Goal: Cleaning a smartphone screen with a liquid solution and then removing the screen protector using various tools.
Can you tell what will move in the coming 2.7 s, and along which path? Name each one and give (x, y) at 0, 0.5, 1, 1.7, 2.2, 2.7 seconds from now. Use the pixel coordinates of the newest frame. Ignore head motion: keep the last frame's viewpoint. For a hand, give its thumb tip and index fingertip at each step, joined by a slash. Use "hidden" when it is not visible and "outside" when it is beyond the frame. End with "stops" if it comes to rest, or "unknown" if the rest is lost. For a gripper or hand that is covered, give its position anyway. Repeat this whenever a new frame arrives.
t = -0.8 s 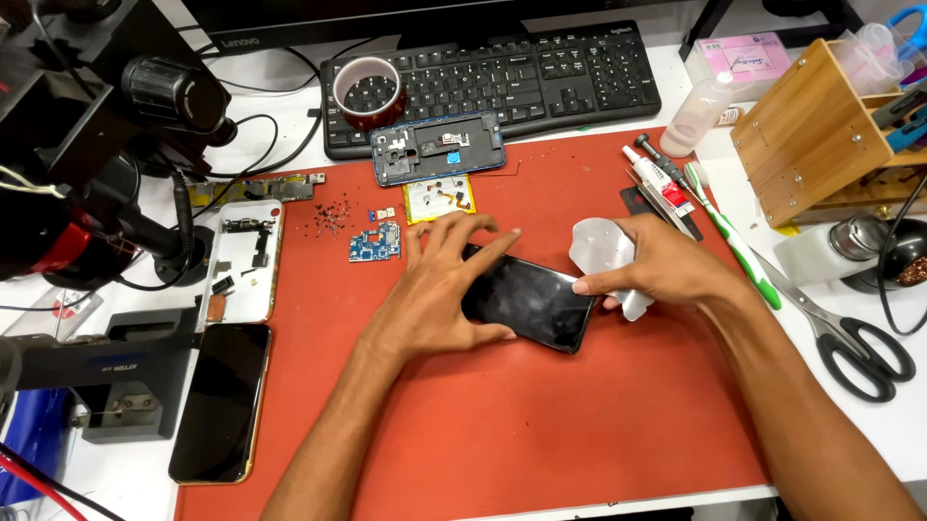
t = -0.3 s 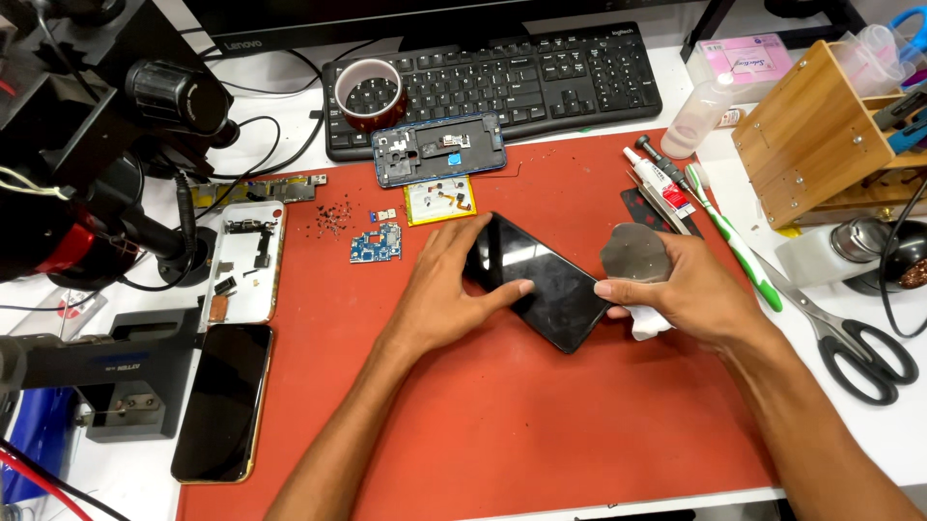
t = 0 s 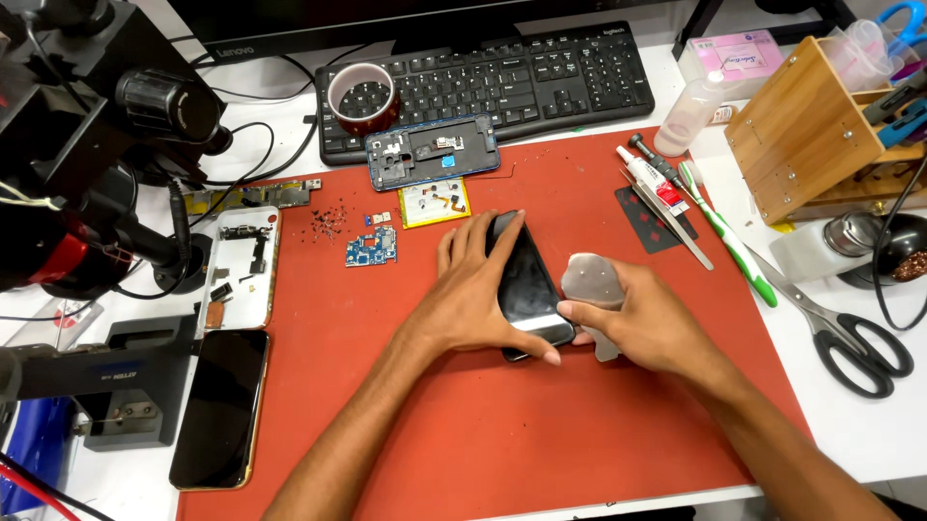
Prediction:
thin metal pry tool: (595, 297) (583, 263) (588, 258) (585, 263) (575, 258) (565, 232)
left hand: (560, 357)/(524, 211) (554, 371)/(534, 232) (550, 376)/(547, 244) (554, 375)/(521, 233) stops
right hand: (563, 315)/(568, 298) (555, 254)/(564, 267) (554, 252)/(564, 268) (566, 250)/(571, 262) (549, 251)/(567, 263) (542, 224)/(550, 224)

